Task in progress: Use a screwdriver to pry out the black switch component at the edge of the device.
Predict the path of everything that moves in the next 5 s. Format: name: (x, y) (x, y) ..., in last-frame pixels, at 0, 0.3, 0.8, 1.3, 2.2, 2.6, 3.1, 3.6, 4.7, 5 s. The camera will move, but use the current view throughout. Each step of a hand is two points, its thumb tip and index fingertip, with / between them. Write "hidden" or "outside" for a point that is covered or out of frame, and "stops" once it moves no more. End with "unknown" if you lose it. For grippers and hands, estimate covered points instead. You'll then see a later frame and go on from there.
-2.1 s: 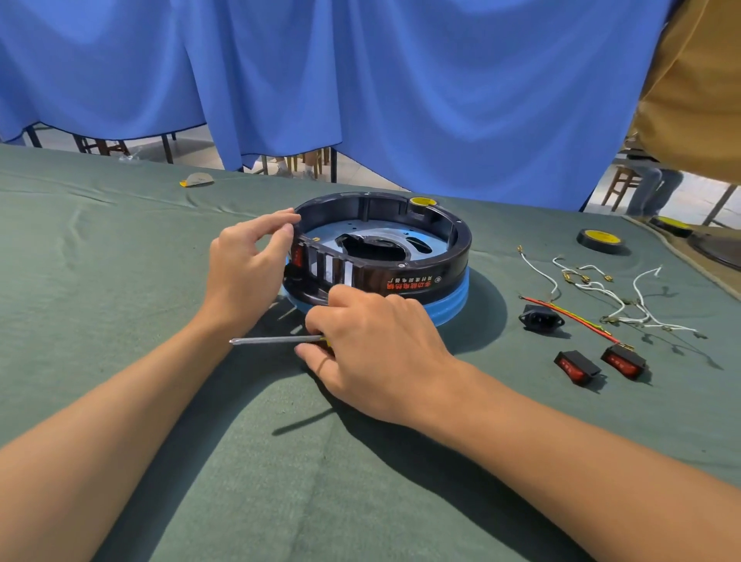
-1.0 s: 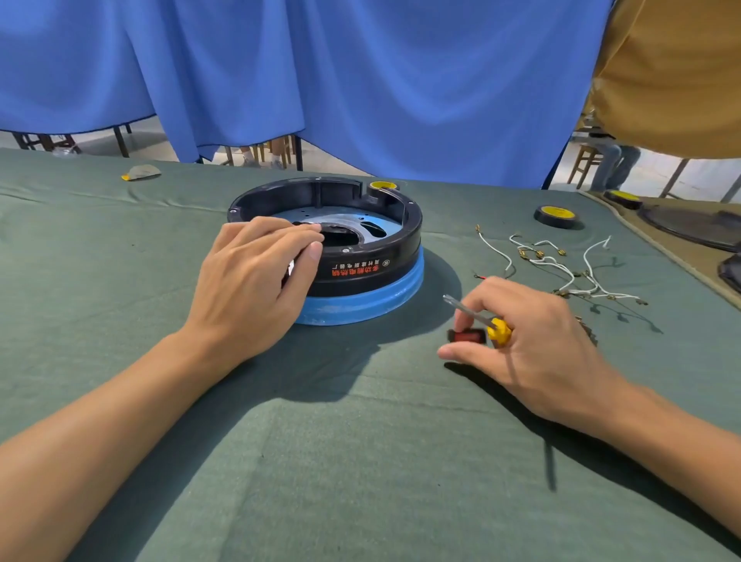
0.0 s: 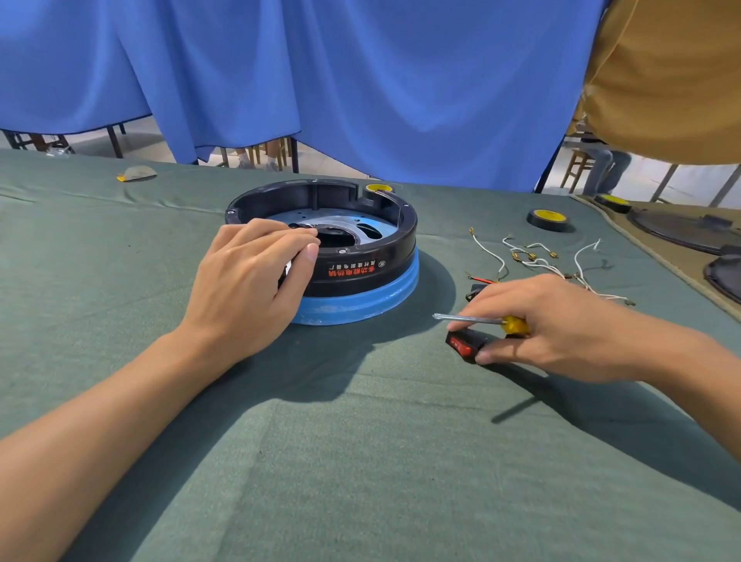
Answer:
yellow-handled screwdriver: (507, 324) (566, 311) (520, 310) (510, 286) (414, 208) (338, 215) (298, 223) (289, 225) (265, 233) (344, 209)
round black and blue appliance base: (324, 251) (324, 251) (324, 250) (326, 249) (305, 282) (321, 295) (322, 299) (323, 300) (320, 296) (320, 295)
black and red rocker switch: (520, 342) (520, 342) (511, 327) stops
left hand: (308, 244)/(310, 246) (308, 245)/(311, 248) (309, 244)/(312, 249) (262, 212)/(221, 197) (222, 226)/(225, 234) (223, 231)/(237, 222) (223, 224)/(241, 224) (223, 224)/(242, 225) (226, 226)/(248, 230) (219, 229)/(235, 222)
right hand: (470, 361)/(442, 331) (534, 369)/(494, 324) (486, 354)/(452, 309) (476, 316)/(448, 290) (384, 209)/(385, 229) (309, 212)/(305, 228) (273, 209)/(283, 228) (282, 209)/(288, 229) (266, 218)/(278, 240) (318, 201)/(339, 216)

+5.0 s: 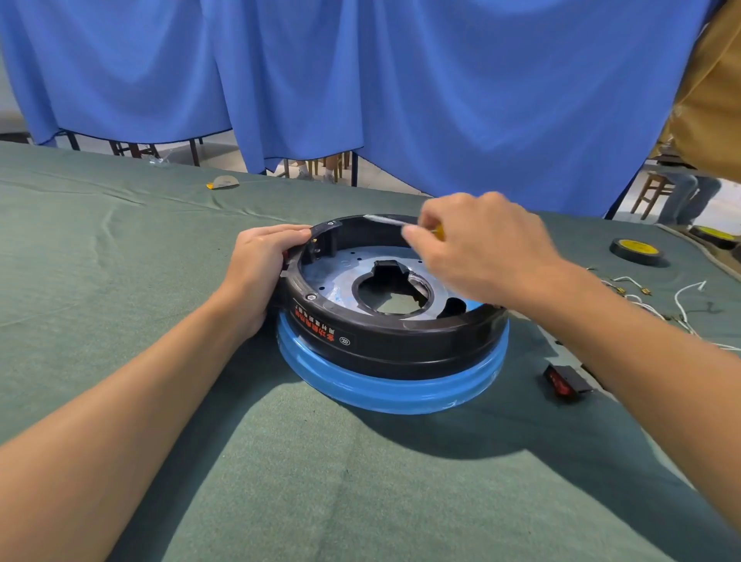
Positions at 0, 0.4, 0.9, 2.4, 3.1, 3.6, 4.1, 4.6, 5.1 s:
yellow-handled screwdriver: (433, 231) (513, 260) (496, 229) (384, 313) (393, 305) (404, 297) (413, 278) (414, 287) (419, 292)
round black and blue appliance base: (393, 312) (391, 303) (395, 290) (396, 273) (396, 272) (390, 267) (386, 258) (379, 257) (379, 261)
left hand: (305, 240)/(320, 235) (303, 238)/(315, 229) (292, 230)/(294, 241) (307, 228)/(311, 209) (308, 232)/(309, 209) (310, 234)/(311, 210) (306, 230)/(321, 212) (299, 231)/(325, 226) (307, 231)/(331, 232)
right hand: (409, 221)/(426, 237) (465, 273)/(501, 269) (471, 240)/(475, 243) (385, 328)/(383, 323) (381, 305)/(388, 290) (430, 228)/(452, 296) (440, 219)/(451, 264) (470, 213)/(452, 274) (473, 221)/(462, 290)

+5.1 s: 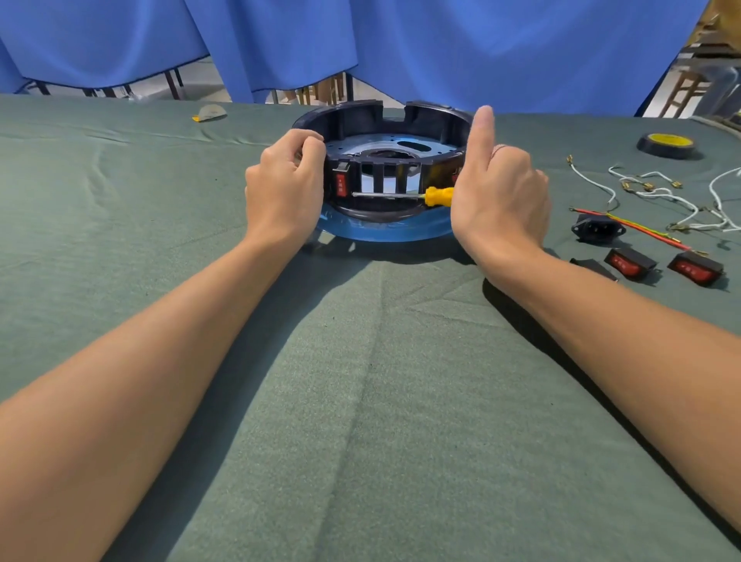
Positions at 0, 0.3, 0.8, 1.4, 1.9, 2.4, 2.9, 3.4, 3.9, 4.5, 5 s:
yellow-handled screwdriver: (431, 197) (423, 208) (425, 204) (434, 194) (435, 186) (440, 181) (425, 184) (423, 189) (426, 190) (404, 190) (411, 174)
left hand: (305, 141)/(331, 143) (310, 137)/(331, 146) (307, 138)/(330, 144) (306, 141)/(332, 138) (309, 140)/(335, 145) (315, 134)/(327, 158) (323, 146)/(312, 160) (318, 147)/(314, 160) (321, 145)/(318, 155) (321, 145)/(319, 163) (322, 136)/(324, 156)
right hand: (489, 106)/(477, 189) (412, 172)/(461, 234) (428, 161)/(466, 229) (459, 162)/(483, 210) (471, 127)/(488, 191) (479, 121)/(487, 184) (458, 130)/(472, 193) (460, 133)/(473, 194) (456, 135)/(469, 200) (436, 131)/(458, 203) (435, 115)/(464, 186)

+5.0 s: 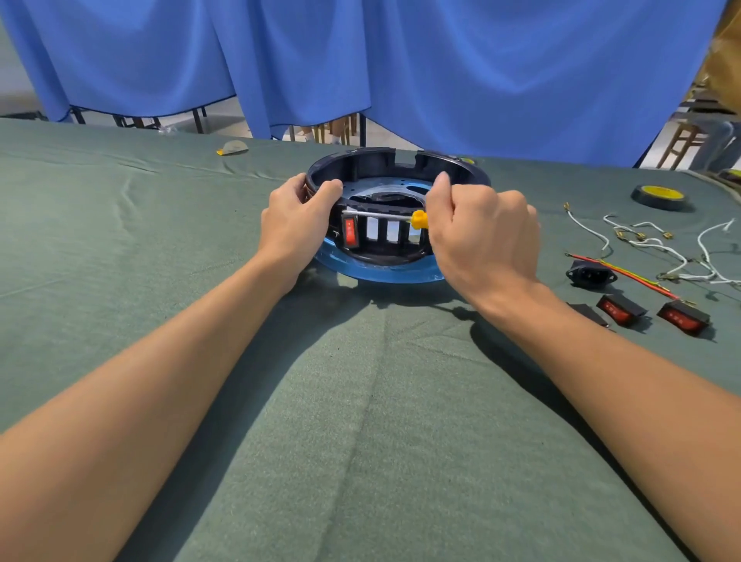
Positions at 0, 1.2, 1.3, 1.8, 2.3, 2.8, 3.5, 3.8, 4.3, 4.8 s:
yellow-handled screwdriver: (417, 219) (366, 311) (365, 309) (563, 254) (635, 372) (682, 306) (690, 360) (703, 285) (565, 161) (588, 150)
round black and blue appliance base: (396, 214) (394, 212) (394, 213) (402, 212) (402, 211) (404, 211) (403, 210) (400, 207) (410, 201) (456, 134)
black and red rocker switch: (351, 229) (361, 331) (364, 328) (553, 271) (593, 317) (637, 368) stops
black and red rocker switch: (684, 316) (684, 316) (684, 316) (682, 318) (679, 319) (677, 320) (672, 342) (670, 351) stops
left hand: (338, 180)/(337, 196) (315, 172)/(312, 166) (316, 173)/(313, 168) (371, 185)/(356, 150) (426, 222)/(422, 195) (430, 224)/(424, 199) (433, 224)/(426, 199) (451, 264)/(424, 199) (466, 274)/(421, 185) (475, 183)/(447, 96)
right hand: (440, 169)/(464, 232) (357, 321)/(340, 306) (362, 323)/(340, 301) (544, 276)/(532, 265) (617, 373)/(587, 356) (678, 317)/(640, 297) (689, 366)/(624, 338) (676, 302)/(658, 309) (547, 185)/(532, 207) (558, 174)/(547, 180)

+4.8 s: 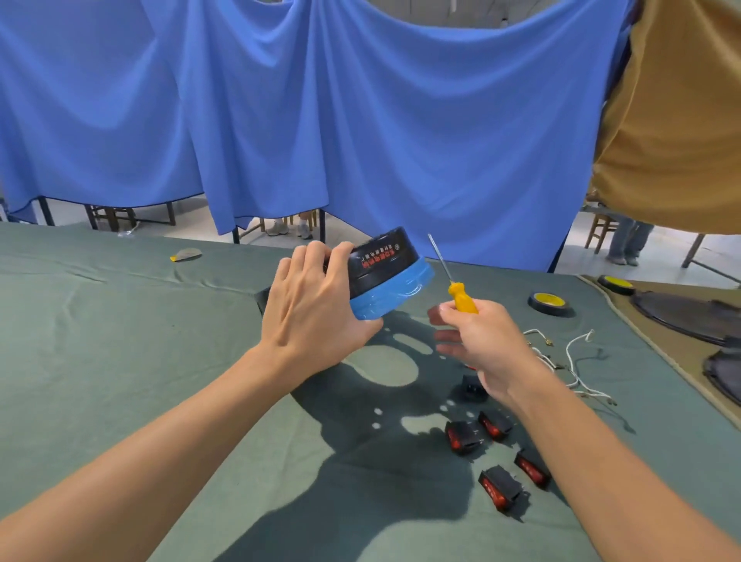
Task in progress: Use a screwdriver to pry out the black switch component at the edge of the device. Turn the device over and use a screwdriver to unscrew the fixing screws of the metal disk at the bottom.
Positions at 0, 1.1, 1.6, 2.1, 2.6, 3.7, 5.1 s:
yellow-handled screwdriver: (457, 291) (447, 278) (421, 280) (422, 287) (434, 279) (423, 282) (401, 279)
round black and blue appliance base: (353, 280) (348, 296) (349, 318) (351, 320) (332, 337) (325, 341) (325, 340)
left hand: (370, 318)/(344, 253) (292, 275)/(291, 288) (282, 311)/(279, 320) (305, 281)/(294, 265) (403, 329)/(382, 301) (404, 351)/(395, 328) (407, 347)/(412, 324)
right hand: (439, 307)/(430, 313) (435, 291)/(432, 310) (429, 309)/(433, 307) (427, 318)/(430, 316) (416, 287)/(431, 317) (411, 255)/(429, 271) (383, 268)/(411, 276)

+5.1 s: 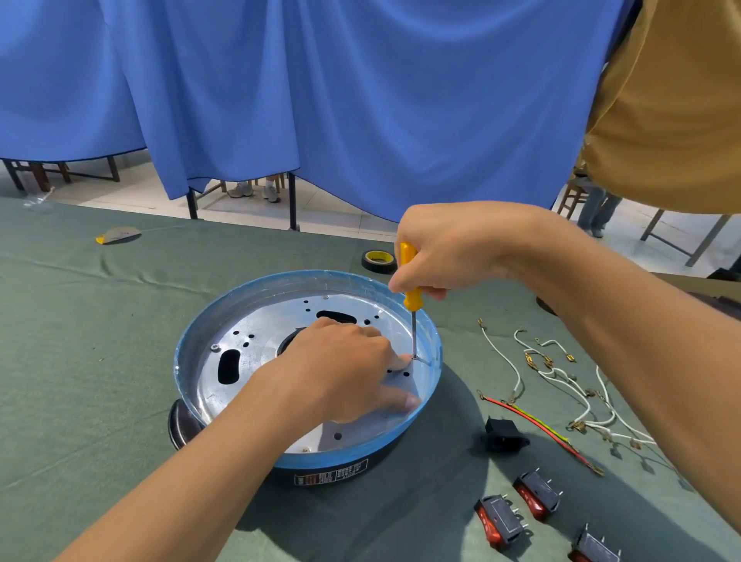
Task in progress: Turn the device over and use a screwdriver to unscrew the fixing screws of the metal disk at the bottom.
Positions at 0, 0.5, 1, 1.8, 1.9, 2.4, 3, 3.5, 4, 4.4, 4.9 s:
yellow-handled screwdriver: (413, 299) (427, 299) (432, 300) (436, 298) (435, 297) (432, 303) (436, 306) (428, 301) (428, 299) (434, 294) (437, 303)
left hand: (419, 388)/(419, 347) (420, 389)/(417, 352) (421, 390)/(416, 351) (421, 391)/(418, 352) (420, 392)/(417, 353) (416, 396)/(398, 358) (412, 377)/(395, 360) (411, 375)/(399, 357) (413, 372)/(385, 366) (415, 371)/(383, 363) (417, 358)/(389, 354)
right hand: (389, 282)/(429, 297) (416, 286)/(423, 294) (418, 300)/(426, 299) (432, 300)/(450, 300) (435, 298)/(455, 298) (402, 284)/(459, 296) (414, 296)/(463, 304) (421, 310)/(446, 296) (391, 284)/(402, 289) (392, 269)/(451, 272) (409, 268)/(433, 272)

